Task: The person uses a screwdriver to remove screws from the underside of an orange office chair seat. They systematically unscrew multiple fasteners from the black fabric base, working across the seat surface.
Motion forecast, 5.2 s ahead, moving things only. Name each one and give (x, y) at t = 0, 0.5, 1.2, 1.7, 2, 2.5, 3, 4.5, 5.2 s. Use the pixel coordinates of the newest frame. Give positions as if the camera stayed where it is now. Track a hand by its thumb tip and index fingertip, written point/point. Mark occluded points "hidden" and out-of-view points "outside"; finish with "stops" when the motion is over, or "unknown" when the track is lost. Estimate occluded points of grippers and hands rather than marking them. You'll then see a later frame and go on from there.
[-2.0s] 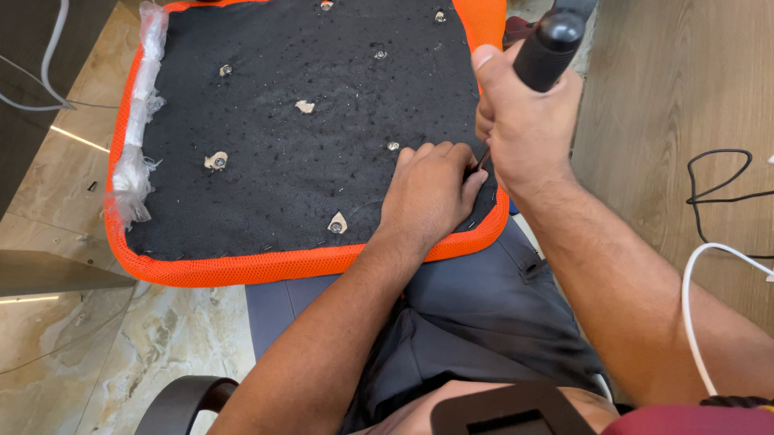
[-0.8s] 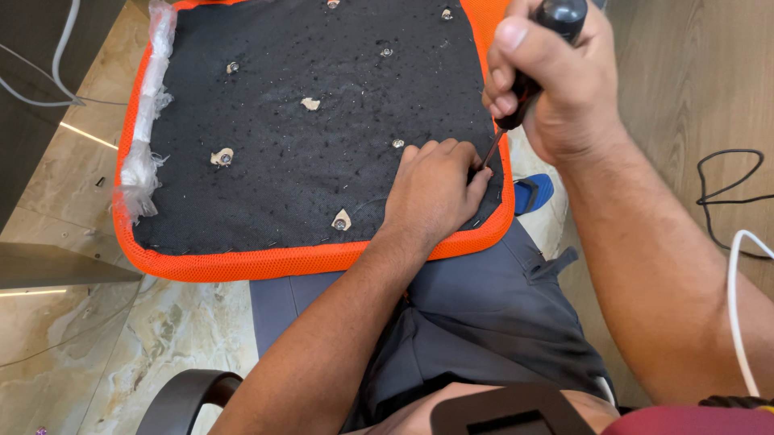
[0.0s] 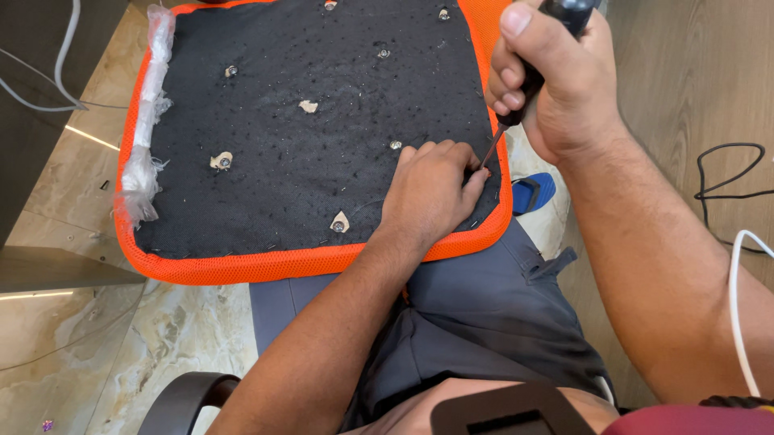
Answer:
black-handled screwdriver: (532, 75) (504, 81) (549, 68) (566, 67) (539, 85) (540, 83) (531, 85) (535, 81) (517, 80)
right hand: (519, 20)/(525, 52) (474, 44)/(489, 82) (568, 6)/(551, 59) outside/(574, 38) (516, 75)/(529, 104) (501, 60)/(522, 96) (485, 83)/(506, 126) (480, 84)/(513, 116) (471, 91)/(505, 121)

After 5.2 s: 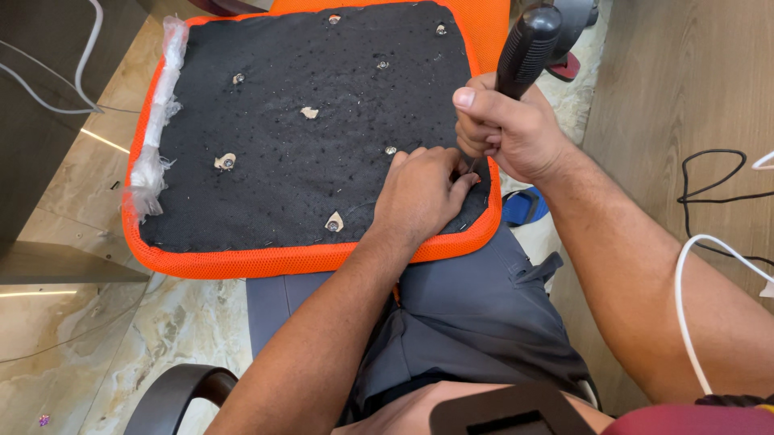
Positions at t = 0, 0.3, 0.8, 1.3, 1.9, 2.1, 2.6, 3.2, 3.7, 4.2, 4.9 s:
black-handled screwdriver: (509, 87) (512, 78) (507, 78) (507, 83) (519, 82) (518, 82) (531, 82) (548, 93) (536, 92) (538, 95) (529, 97)
right hand: (465, 97)/(498, 126) (474, 86)/(505, 114) (478, 90)/(478, 90) (483, 124)/(476, 81) (501, 121)/(494, 90) (495, 123)/(494, 93) (501, 119)/(507, 89) (489, 87)/(514, 126) (500, 67)/(499, 107) (482, 93)/(508, 135) (491, 79)/(494, 125)

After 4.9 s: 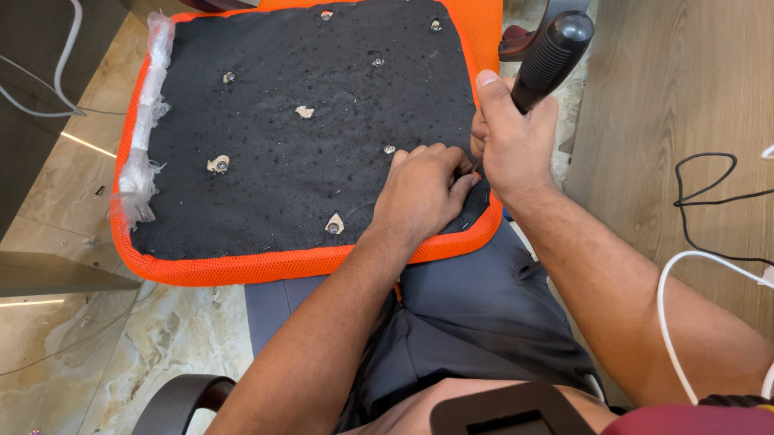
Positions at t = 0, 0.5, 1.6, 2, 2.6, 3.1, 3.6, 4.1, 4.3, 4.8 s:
black-handled screwdriver: (526, 92) (518, 83) (501, 97) (514, 92) (514, 92) (507, 90) (548, 81) (520, 96) (518, 91) (517, 99)
right hand: (487, 75)/(492, 121) (488, 76)/(505, 94) (481, 80)/(486, 65) (488, 53)/(503, 79) (482, 50)/(500, 77) (458, 91)/(491, 116) (522, 40)/(531, 73) (474, 94)/(505, 118) (473, 76)/(500, 105) (468, 100)/(497, 124)

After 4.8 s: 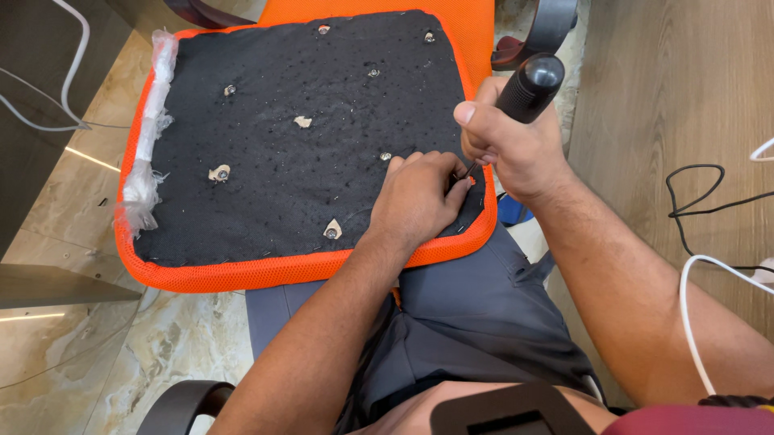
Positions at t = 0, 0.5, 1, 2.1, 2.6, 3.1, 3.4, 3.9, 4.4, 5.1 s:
black-handled screwdriver: (512, 109) (519, 107) (511, 113) (512, 109) (519, 104) (541, 92) (531, 82) (431, 103) (384, 99) (268, 117)
orange chair seat with black underside: (305, 145) (306, 144) (305, 144) (305, 144) (305, 144) (302, 146) (323, 140) (351, 137) (369, 153) (364, 156)
left hand: (468, 184)/(461, 182) (469, 185)/(462, 183) (472, 183)/(463, 180) (470, 183)/(463, 179) (470, 182)/(463, 181) (466, 182)/(462, 177) (355, 162)/(352, 151) (233, 174)/(157, 145) (250, 217)/(165, 191) (290, 203)/(287, 195)
right hand: (464, 109)/(493, 132) (470, 96)/(501, 123) (462, 118)/(492, 137) (466, 115)/(498, 133) (475, 107)/(509, 129) (506, 62)/(518, 94) (524, 68)/(539, 49) (424, 88)/(433, 62) (381, 76)/(378, 62) (303, 171)/(294, 163)

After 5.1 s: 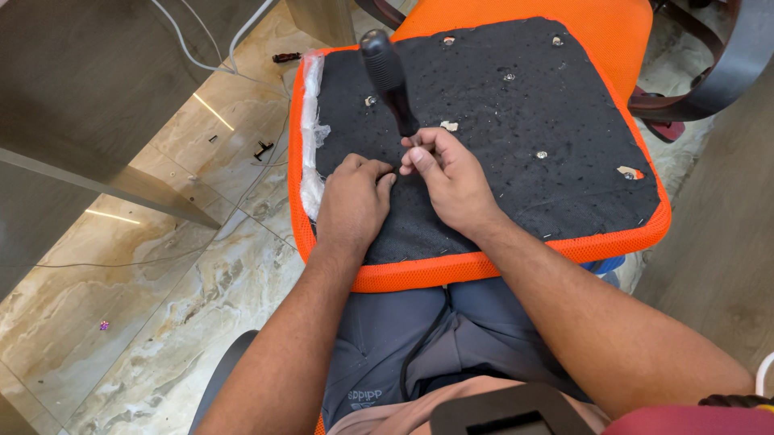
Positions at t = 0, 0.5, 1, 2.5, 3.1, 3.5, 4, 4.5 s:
black-handled screwdriver: (394, 97) (436, 95) (412, 98) (412, 89) (421, 91) (414, 92) (404, 88) (392, 93)
right hand: (413, 150)/(405, 142) (406, 140)/(398, 135) (398, 148)/(388, 144) (394, 146)/(387, 143) (392, 147)/(394, 146) (390, 152)/(387, 145) (386, 147)/(382, 137) (385, 114)/(372, 100)

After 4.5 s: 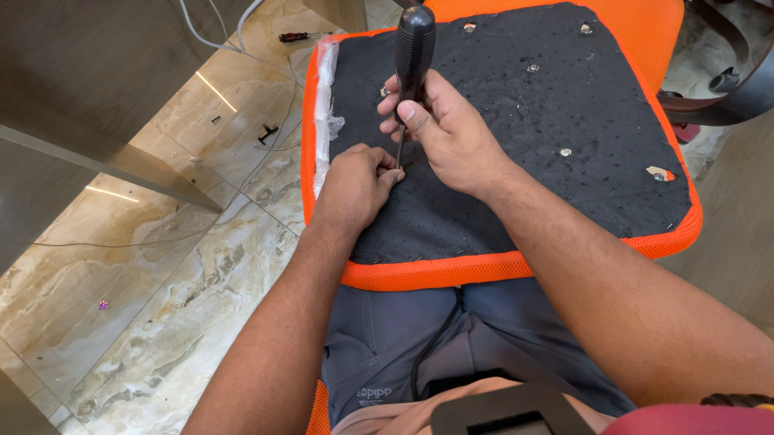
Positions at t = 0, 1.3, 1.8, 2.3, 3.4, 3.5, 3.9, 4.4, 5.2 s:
black-handled screwdriver: (409, 82) (399, 85) (418, 82) (404, 83) (406, 81) (408, 85) (427, 81) (457, 80) (481, 85)
orange chair seat with black underside: (489, 141) (485, 142) (484, 138) (484, 139) (483, 140) (483, 140) (479, 136) (474, 135) (470, 138)
right hand: (401, 104)/(388, 89) (388, 120)/(393, 89) (394, 119)/(410, 91) (388, 117)/(389, 94) (395, 113)/(388, 87) (388, 122)/(401, 96) (406, 140)/(394, 133) (429, 133)/(424, 130) (449, 138)/(444, 135)

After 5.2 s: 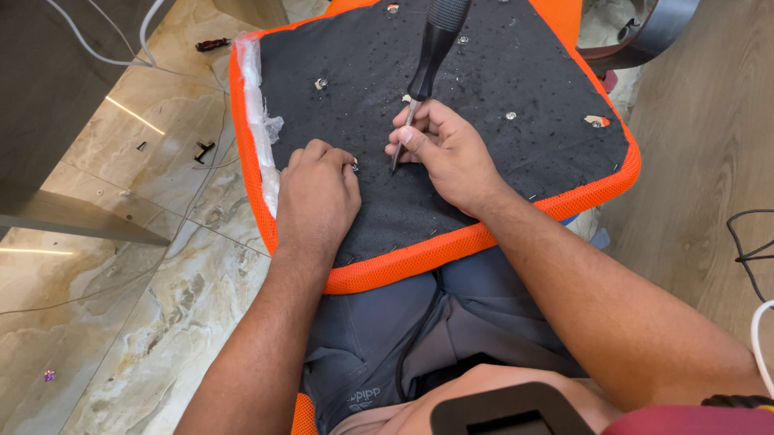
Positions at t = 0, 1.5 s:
left hand: (348, 169)/(351, 164) (371, 193)/(347, 156)

